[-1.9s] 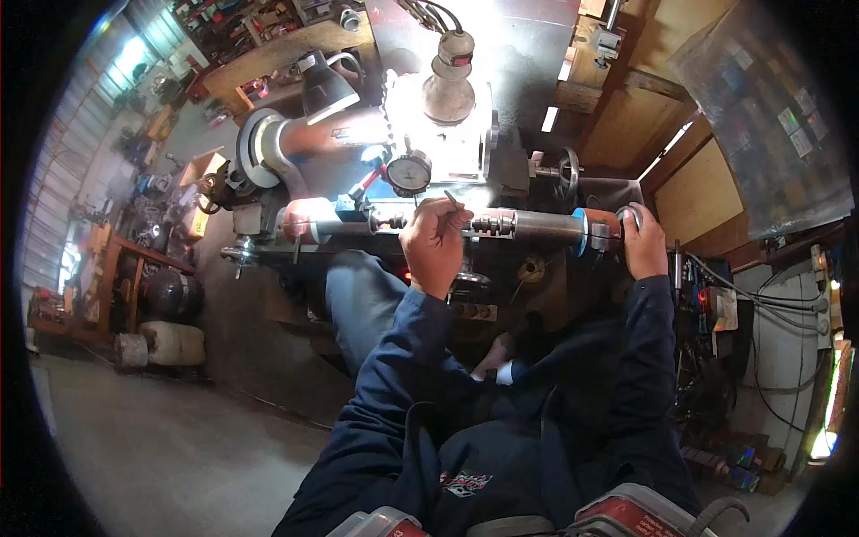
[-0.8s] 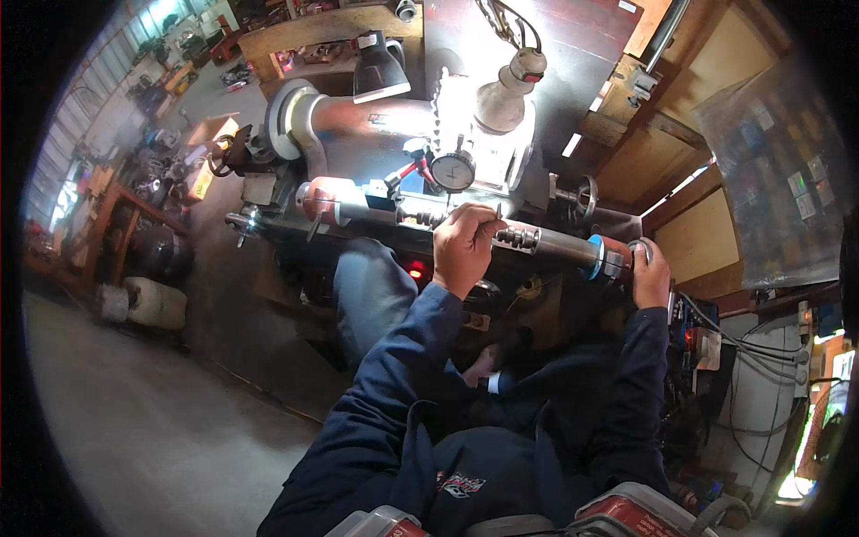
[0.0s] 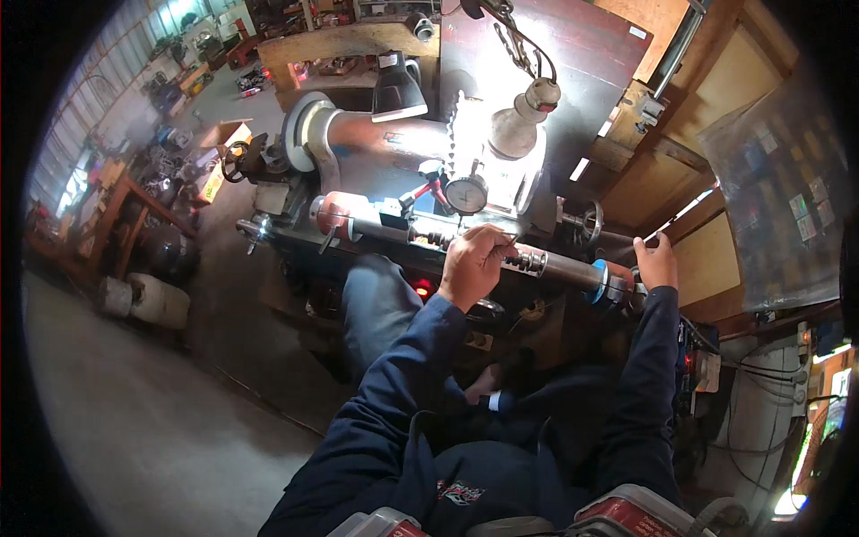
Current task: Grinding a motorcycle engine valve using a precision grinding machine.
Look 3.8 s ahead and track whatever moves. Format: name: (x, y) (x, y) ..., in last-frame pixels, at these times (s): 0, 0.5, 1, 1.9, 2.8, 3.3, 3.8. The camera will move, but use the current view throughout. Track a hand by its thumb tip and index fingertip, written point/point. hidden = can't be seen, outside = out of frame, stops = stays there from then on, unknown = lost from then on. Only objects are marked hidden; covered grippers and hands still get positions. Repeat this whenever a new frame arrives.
thin metal hex key: (514, 239) (496, 229) (491, 222) hidden hidden hidden hidden
left hand: (509, 245)/(506, 243) (504, 239)/(498, 236) (502, 236)/(496, 234) (516, 250)/(515, 233) (508, 249)/(520, 227) (451, 262)/(457, 252) (439, 252)/(436, 239)
right hand: (640, 238)/(659, 234) (642, 294)/(646, 290) (629, 314)/(635, 303) (659, 293)/(671, 284) (653, 279)/(651, 266) (631, 299)/(629, 294) (649, 311)/(647, 312)

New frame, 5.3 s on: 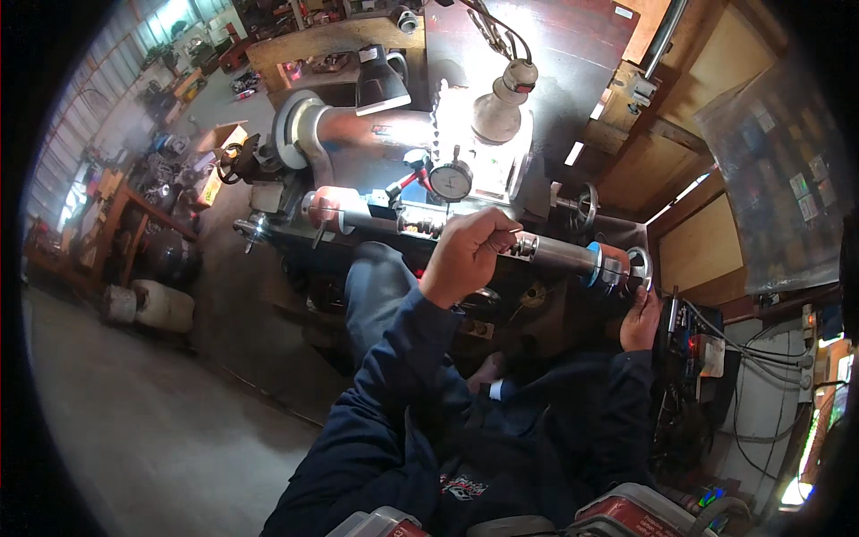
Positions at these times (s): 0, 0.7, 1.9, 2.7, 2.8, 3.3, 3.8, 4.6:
steel camshaft: (519, 248) (500, 244) stops
left hand: (503, 227)/(509, 226) (546, 303)/(545, 296) (493, 272)/(486, 261) (541, 307)/(536, 297) (543, 308)/(537, 298) (545, 308)/(540, 297) (454, 235)/(460, 241) (462, 207)/(461, 218)
right hand: (641, 288)/(641, 281) (654, 291)/(652, 291) (643, 249)/(639, 242) (633, 278)/(633, 272) (630, 284)/(631, 277) (650, 296)/(647, 293) (649, 272)/(651, 266) (638, 294)/(642, 288)

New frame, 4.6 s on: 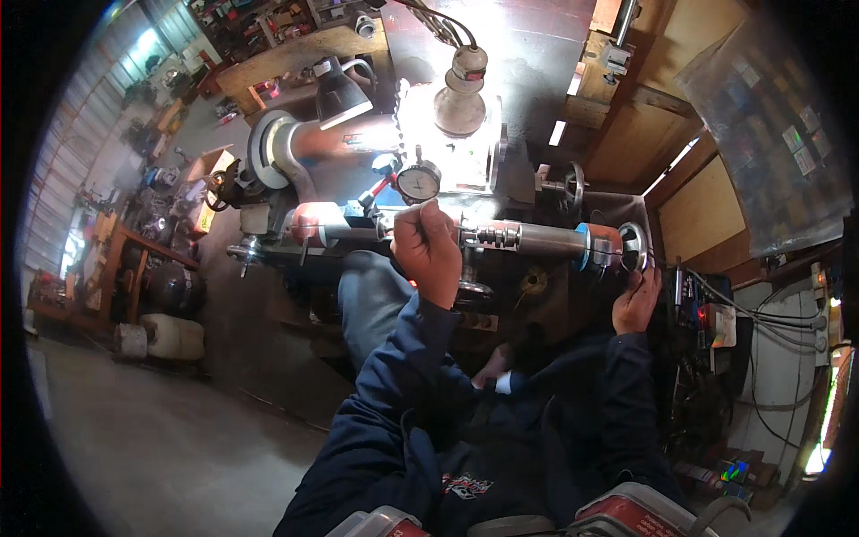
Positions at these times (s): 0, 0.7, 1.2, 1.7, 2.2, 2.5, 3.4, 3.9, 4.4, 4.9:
steel camshaft: (483, 236) (413, 228) (423, 232) (412, 230) (484, 238) (486, 236) (491, 236) (474, 235) stops
left hand: (433, 207)/(435, 218) (485, 181)/(477, 193) (489, 191)/(480, 195) (499, 215)/(493, 209) (554, 309)/(545, 302) (556, 352)/(551, 343) (544, 348)/(543, 339) (568, 329)/(566, 323) (446, 255)/(445, 249) (430, 238)/(437, 241)
right hand: (636, 271)/(641, 265) (637, 271)/(645, 263) (636, 272)/(651, 258) (647, 273)/(648, 261) (657, 266)/(655, 264) (661, 231)/(657, 235) (652, 274)/(649, 270) (664, 256)/(664, 250) (540, 229)/(529, 218) (484, 207)/(485, 206)

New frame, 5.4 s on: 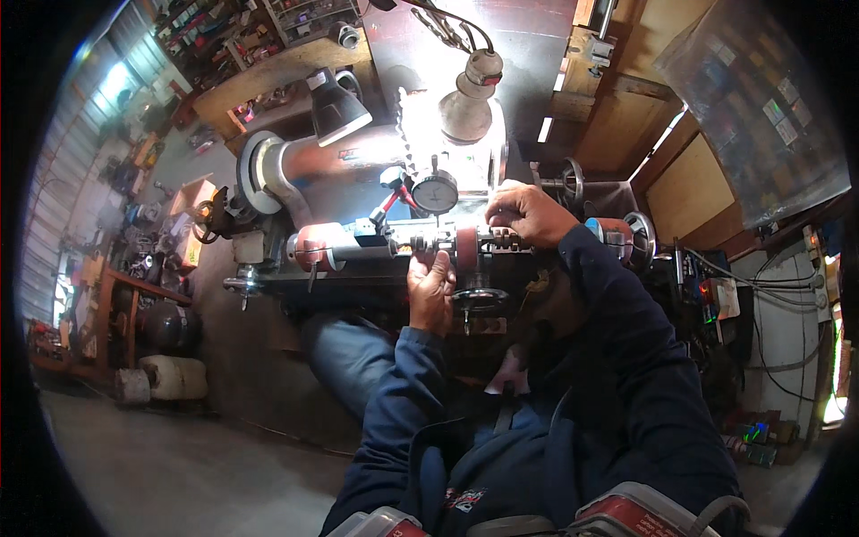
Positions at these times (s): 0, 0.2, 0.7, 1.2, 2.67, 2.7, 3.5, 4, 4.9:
left hand: (441, 251)/(436, 246) (440, 250)/(433, 241) (442, 251)/(436, 239) (432, 250)/(430, 238) (429, 248)/(437, 262) (424, 248)/(435, 262) (422, 250)/(428, 255) (427, 250)/(432, 255) (407, 256)/(411, 257)
right hand: (494, 224)/(492, 218) (493, 227)/(491, 221) (499, 222)/(493, 218) (498, 220)/(494, 218) (641, 228)/(638, 215) (639, 231)/(636, 217) (649, 263)/(647, 253) (663, 241)/(660, 237) (637, 232)/(632, 231)

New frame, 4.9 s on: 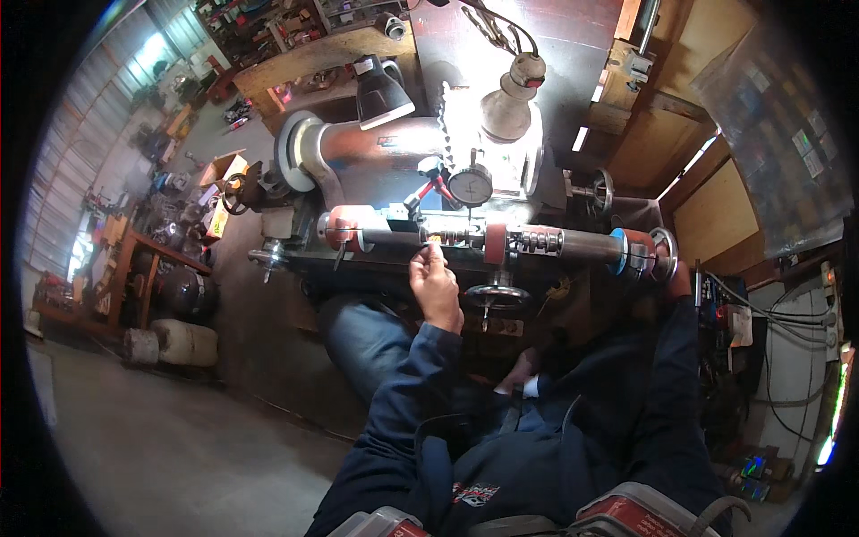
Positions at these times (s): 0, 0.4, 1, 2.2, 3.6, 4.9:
left hand: (435, 246)/(439, 248) (539, 300)/(534, 290) (593, 333)/(597, 306) (466, 220)/(453, 219) (433, 227)/(440, 224) (421, 208)/(428, 211)
right hand: (660, 249)/(656, 249) (676, 298)/(666, 290) (596, 308)/(568, 283) (670, 239)/(668, 227) (655, 255)/(653, 257) (665, 235)/(665, 223)

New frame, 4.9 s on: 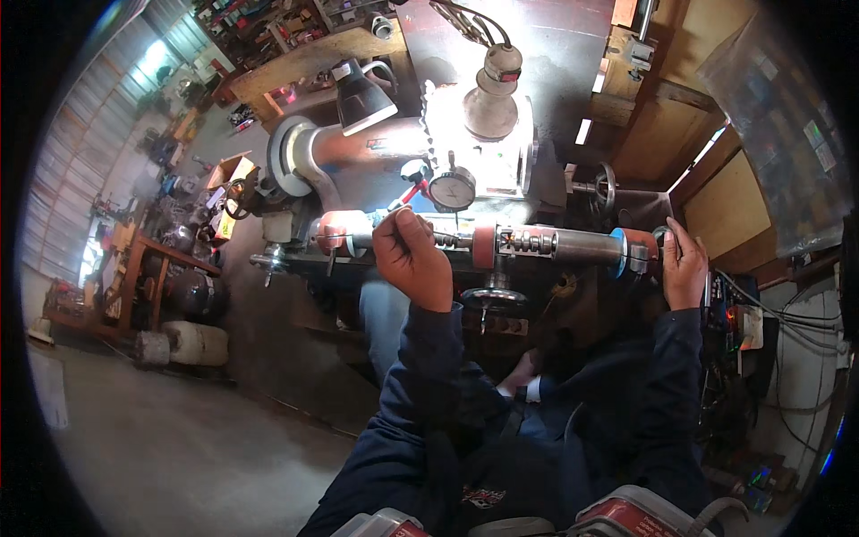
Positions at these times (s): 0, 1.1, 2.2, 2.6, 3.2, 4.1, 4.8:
left hand: (402, 215)/(411, 217) (473, 241)/(470, 247) (437, 247)/(438, 236) (432, 249)/(439, 236) (442, 236)/(451, 231) (371, 239)/(364, 229) (379, 236)/(380, 226)
right hand: (670, 234)/(671, 220) (671, 235)/(671, 222) (669, 235)/(670, 221) (670, 235)/(670, 221) (677, 237)/(675, 223) (664, 257)/(660, 252) (691, 259)/(687, 259)

